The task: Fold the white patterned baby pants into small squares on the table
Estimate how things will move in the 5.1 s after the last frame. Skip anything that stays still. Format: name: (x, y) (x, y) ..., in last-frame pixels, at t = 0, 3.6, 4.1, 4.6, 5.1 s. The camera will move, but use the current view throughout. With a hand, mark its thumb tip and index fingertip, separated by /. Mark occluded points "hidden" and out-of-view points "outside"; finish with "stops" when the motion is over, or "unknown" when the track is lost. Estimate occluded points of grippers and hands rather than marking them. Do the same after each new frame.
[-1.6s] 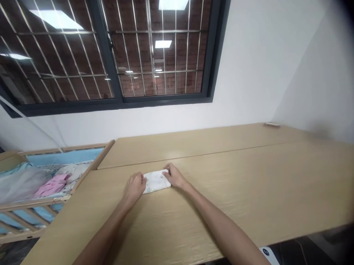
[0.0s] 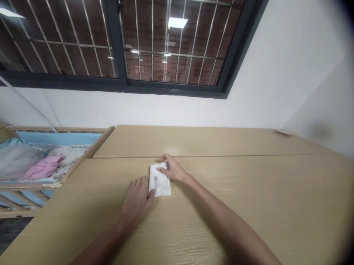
white patterned baby pants: (160, 180) (160, 217) (164, 189) (168, 191) (170, 192)
right hand: (159, 168)/(161, 159) (197, 193)/(191, 184) (177, 159)/(175, 159) (178, 156)/(177, 154) (179, 157)/(177, 154)

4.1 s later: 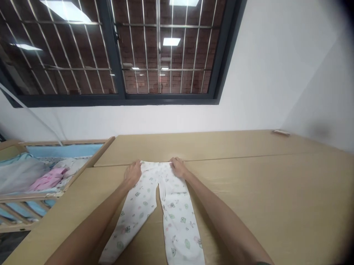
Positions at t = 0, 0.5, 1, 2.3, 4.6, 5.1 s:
white patterned baby pants: (160, 193) (164, 195) (165, 195) (163, 201) (142, 211) (141, 207)
left hand: (145, 164)/(141, 164) (133, 198)/(121, 210) (127, 226)/(116, 238) (165, 239)/(163, 253) unknown
right hand: (172, 163)/(170, 163) (173, 160)/(173, 158) (174, 161)/(172, 159) (173, 159)/(175, 155) (145, 167)/(142, 161) (141, 224)/(142, 219)

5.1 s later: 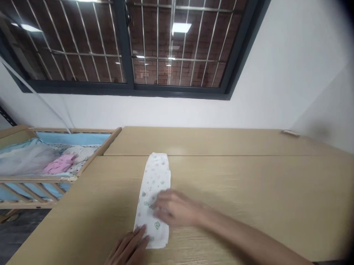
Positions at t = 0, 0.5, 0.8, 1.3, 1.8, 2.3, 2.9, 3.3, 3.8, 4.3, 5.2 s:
white patterned baby pants: (154, 197) (160, 210) (158, 190) (158, 181) (158, 189) (164, 176) (164, 171) (162, 164) (163, 164) (163, 164) (165, 175)
left hand: (143, 260)/(148, 239) (145, 232)/(149, 225) (151, 167)/(151, 167) (166, 216)/(161, 200) (163, 225)/(162, 208) (154, 191)/(157, 191) (153, 185)/(156, 181) (152, 161)/(152, 162) (164, 167)/(159, 155) (163, 174)/(158, 159) (158, 174)/(155, 171)
right hand: (156, 213)/(155, 208) (175, 245)/(167, 242) (163, 170)/(163, 167) (151, 192)/(143, 180) (150, 177)/(144, 168) (165, 164)/(162, 159) (175, 176)/(172, 177) (171, 157)/(170, 155) (169, 160)/(167, 153) (166, 166)/(167, 156) (163, 162)/(164, 156)

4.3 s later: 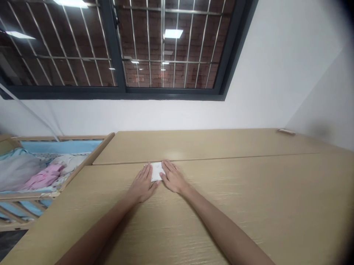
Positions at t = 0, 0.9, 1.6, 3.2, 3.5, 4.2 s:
white patterned baby pants: (157, 172) (159, 183) (157, 184) hidden hidden (145, 247)
left hand: (158, 182)/(152, 166) (151, 183)/(149, 179) (166, 208)/(163, 194) unknown
right hand: (161, 173)/(161, 162) (157, 169)/(159, 162) (158, 176)/(152, 167) unknown

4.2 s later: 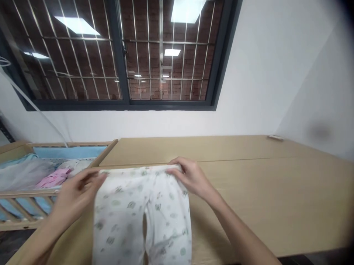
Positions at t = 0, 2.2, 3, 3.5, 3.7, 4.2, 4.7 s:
white patterned baby pants: (144, 210) (140, 206) (142, 210) (146, 201) (149, 215) (149, 191) (154, 187)
right hand: (168, 170)/(167, 168) (128, 173)/(129, 167) (144, 169)/(141, 163) (147, 228)/(144, 218) (161, 262)/(153, 256) (155, 178)/(155, 173) (152, 170)/(150, 164)

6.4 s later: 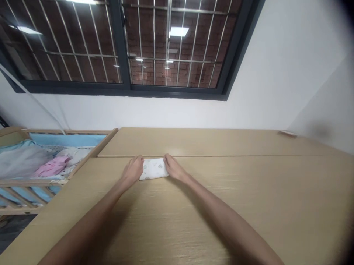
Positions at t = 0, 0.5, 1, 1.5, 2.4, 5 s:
white patterned baby pants: (154, 169) (153, 167) (156, 170) (155, 162) (156, 177) (119, 230)
left hand: (142, 160)/(144, 162) (159, 168)/(153, 157) (156, 181)/(149, 165) (147, 166)/(150, 162) (168, 202)/(164, 187) unknown
right hand: (164, 158)/(163, 162) (156, 168)/(153, 158) (163, 174)/(161, 161) (162, 158)/(162, 155) (154, 176)/(148, 169) (154, 197)/(152, 193)

